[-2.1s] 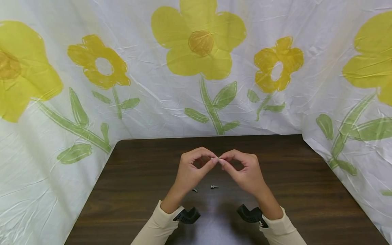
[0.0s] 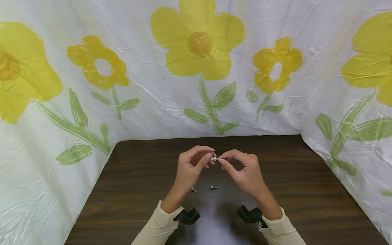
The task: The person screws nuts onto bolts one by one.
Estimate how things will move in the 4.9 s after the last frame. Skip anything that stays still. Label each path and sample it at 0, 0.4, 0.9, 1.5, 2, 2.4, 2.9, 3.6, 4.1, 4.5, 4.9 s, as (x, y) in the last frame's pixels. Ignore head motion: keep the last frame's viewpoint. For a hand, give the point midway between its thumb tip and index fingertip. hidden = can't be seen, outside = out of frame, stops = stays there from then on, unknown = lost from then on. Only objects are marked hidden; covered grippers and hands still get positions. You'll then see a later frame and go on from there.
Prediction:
left hand: (210, 155) (214, 160) (214, 159) (211, 158) (214, 160) (215, 160) (209, 157) (215, 160) (213, 160) (212, 161) (216, 161)

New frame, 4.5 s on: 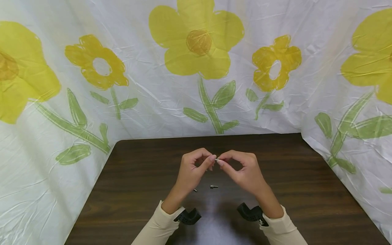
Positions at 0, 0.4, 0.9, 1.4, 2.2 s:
silver bolt: (217, 160) (220, 159) (225, 164) (228, 176) (231, 183)
small silver nut: hidden hidden (223, 164) (226, 176) (230, 183)
left hand: (211, 160) (216, 160) (224, 166) (225, 176) (227, 184)
right hand: (215, 163) (219, 162) (226, 167) (230, 178) (232, 185)

